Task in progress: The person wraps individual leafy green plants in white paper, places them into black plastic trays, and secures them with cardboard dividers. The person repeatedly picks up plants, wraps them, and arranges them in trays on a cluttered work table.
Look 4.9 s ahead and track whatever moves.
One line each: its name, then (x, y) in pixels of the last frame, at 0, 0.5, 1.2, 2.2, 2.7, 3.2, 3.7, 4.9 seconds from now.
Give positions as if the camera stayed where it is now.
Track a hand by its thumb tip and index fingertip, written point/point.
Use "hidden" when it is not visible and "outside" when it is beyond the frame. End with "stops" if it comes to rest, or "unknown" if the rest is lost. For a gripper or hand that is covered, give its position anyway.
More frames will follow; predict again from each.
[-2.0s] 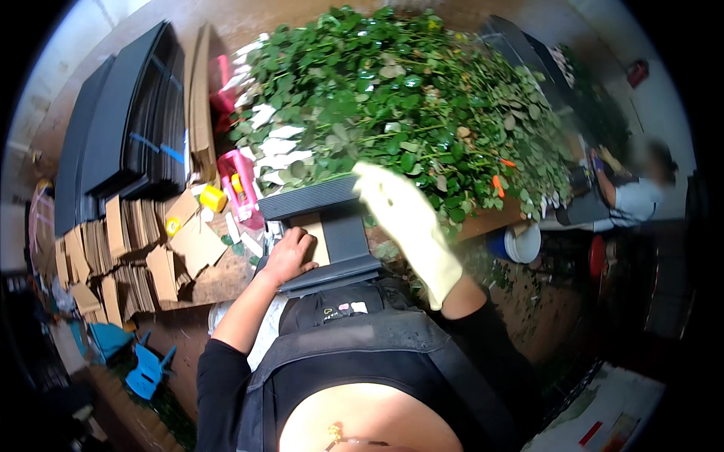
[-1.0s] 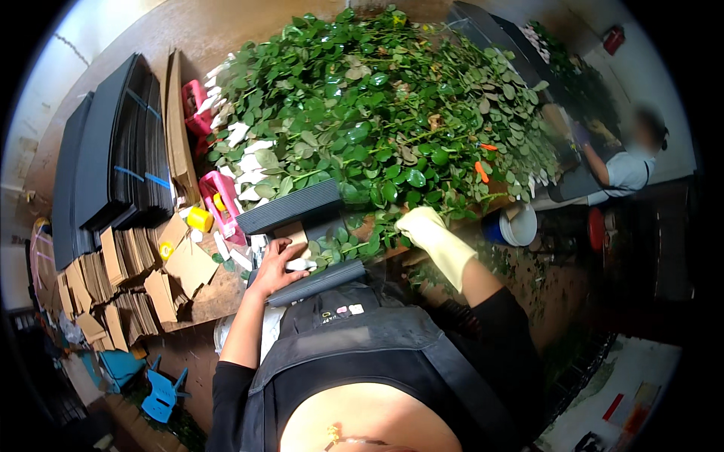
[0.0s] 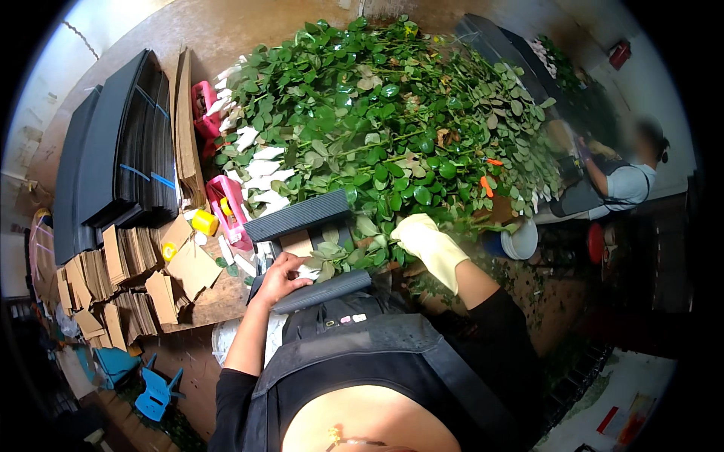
leafy rose stem with white bud sleeve: (334, 156) (312, 138) (350, 242) hidden hidden hidden hidden hidden
leafy rose stem with white bud sleeve: hidden hidden hidden hidden (338, 173) (342, 157) (321, 185) hidden
left hand: (311, 283)/(304, 259) (303, 275)/(293, 272) (302, 272)/(297, 252) (298, 259)/(284, 239) (299, 262)/(288, 243) (300, 262)/(292, 244) (299, 265)/(288, 246) (270, 252)/(267, 256)
right hand: (401, 235)/(401, 233) (351, 137)/(348, 129) (372, 218)/(373, 217) (396, 212)/(404, 214) (374, 168)/(381, 169) (378, 146)/(376, 140) (407, 159)/(401, 151) (321, 242)/(325, 232)

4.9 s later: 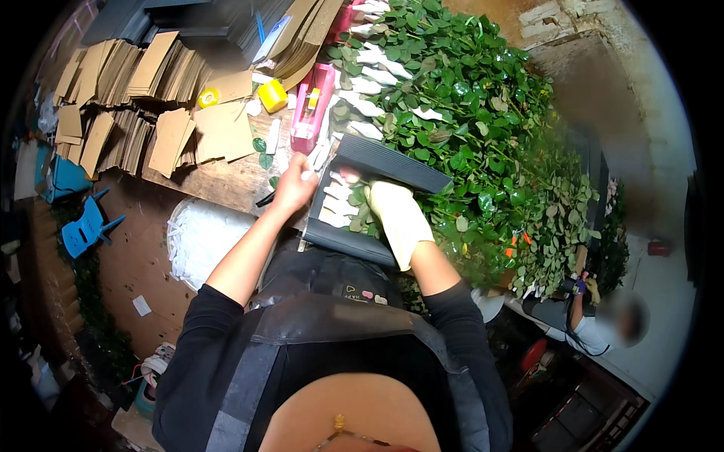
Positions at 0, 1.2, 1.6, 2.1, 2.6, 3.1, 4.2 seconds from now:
bunch of white bud sleeves: (312, 167) (321, 197) (303, 187) (327, 211) (278, 219) hidden hidden
left hand: (318, 168)/(311, 169) (332, 202)/(318, 198) (304, 183)/(300, 191) (333, 219)/(326, 215) (272, 204)/(274, 212) (333, 216)/(325, 176) (336, 212)/(337, 180)
right hand: (367, 194)/(375, 187) (365, 212)/(373, 192) (367, 207)/(376, 185) (353, 226)/(357, 225) (355, 221)/(357, 223) (354, 221)/(357, 221) (345, 198)/(352, 193)

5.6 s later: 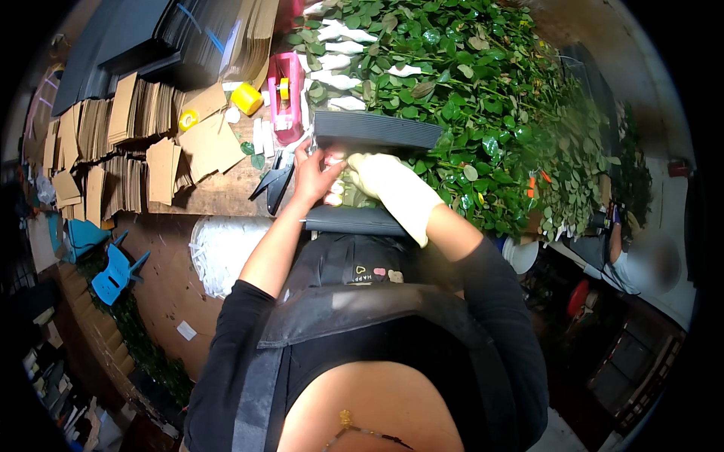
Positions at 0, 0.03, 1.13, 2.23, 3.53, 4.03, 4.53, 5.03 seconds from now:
black corrugated sheet: hidden hidden hidden (377, 119) (360, 117) (370, 121) (376, 120) (379, 130)
brown cardboard divider: hidden hidden hidden hidden hidden (297, 184) (355, 180) (344, 185)
left hand: (343, 169)/(328, 155) (343, 169)/(329, 156) (162, 33)/(138, 25) (330, 181)/(314, 184) (360, 179)/(363, 153) (356, 186)/(368, 166) (349, 191)/(357, 169) (317, 185)/(318, 167)
right hand: (354, 170)/(356, 167) (355, 171)/(355, 168) (367, 187)/(361, 157) (366, 204)/(359, 196) (224, 148)/(229, 126) (325, 187)/(321, 171) (360, 188)/(360, 189) (351, 184)/(357, 194)

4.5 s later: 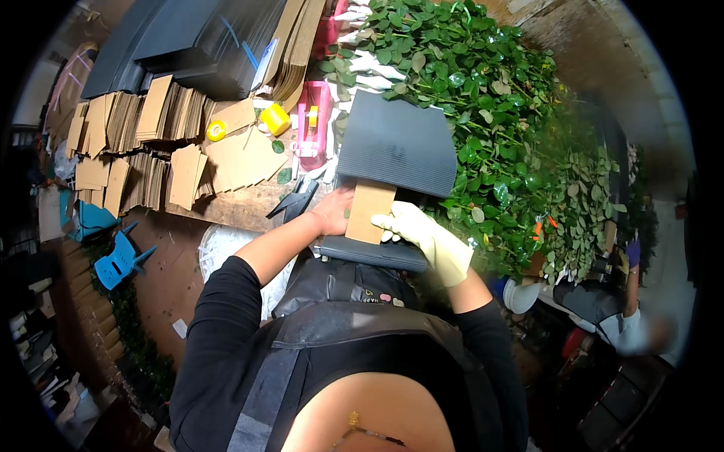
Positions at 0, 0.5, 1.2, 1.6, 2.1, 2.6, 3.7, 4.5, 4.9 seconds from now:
leafy rose stem with white bud sleeve: hidden hidden hidden (460, 109) (480, 146) (412, 238) (402, 237) (421, 236) (421, 236)
leafy rose stem with white bud sleeve: hidden hidden hidden hidden (470, 112) (449, 169) (406, 214) (428, 223) (408, 223)
left hand: (362, 220)/(372, 200) (332, 211)/(336, 194) (351, 217)/(353, 209) (346, 226)/(347, 214) (349, 230)/(356, 207) (350, 238)/(359, 222) (356, 229)/(361, 194) (351, 225)/(354, 214) (349, 225)/(354, 187)
right hand: (373, 219)/(373, 220) (365, 214)/(369, 224) (450, 145)/(459, 122) (485, 130)/(480, 124) (521, 175)/(516, 160) (453, 249)/(454, 222) (456, 222)/(460, 228) (470, 231)/(467, 221) (445, 223)/(440, 219)

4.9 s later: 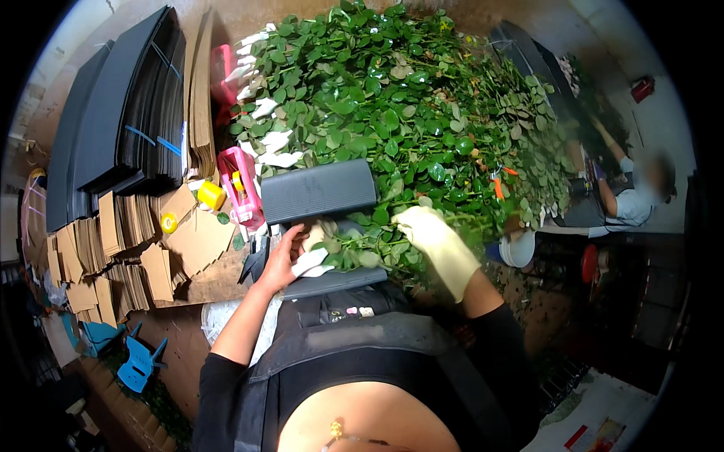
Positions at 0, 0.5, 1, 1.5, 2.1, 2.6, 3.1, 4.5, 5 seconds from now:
leafy rose stem with white bud sleeve: hidden (334, 117) (347, 103) (340, 112) (342, 208) (368, 234) (368, 234) hidden hidden
left hand: (312, 263)/(303, 227) (319, 258)/(318, 242) (318, 254)/(318, 244) (318, 247)/(320, 237) (313, 250)/(312, 239) (313, 252)/(308, 232) (318, 253)/(312, 231) (285, 227)/(293, 229) (293, 232)/(292, 238)
right hand: (401, 225)/(396, 222) (356, 116)/(353, 111) (370, 91)/(365, 82) (364, 92)/(359, 100) (396, 189)/(380, 179) (398, 176)/(389, 168) (376, 123)/(365, 115) (330, 221)/(341, 210) (329, 229)/(337, 219)

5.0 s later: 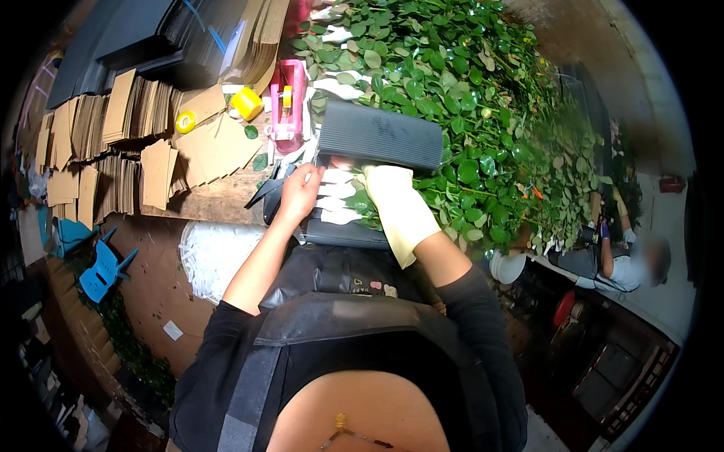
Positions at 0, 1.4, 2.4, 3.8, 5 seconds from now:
bunch of white bud sleeves: (319, 172) (311, 200) (278, 212) hidden hidden
left hand: (321, 170)/(317, 176) (301, 187)/(303, 196) (269, 202)/(267, 206) (336, 210)/(328, 192) (341, 195)/(321, 166)
right hand: (359, 179)/(369, 172) (370, 203)/(369, 195) (368, 217)/(367, 216) (365, 193)/(370, 191) (356, 182)/(357, 183)

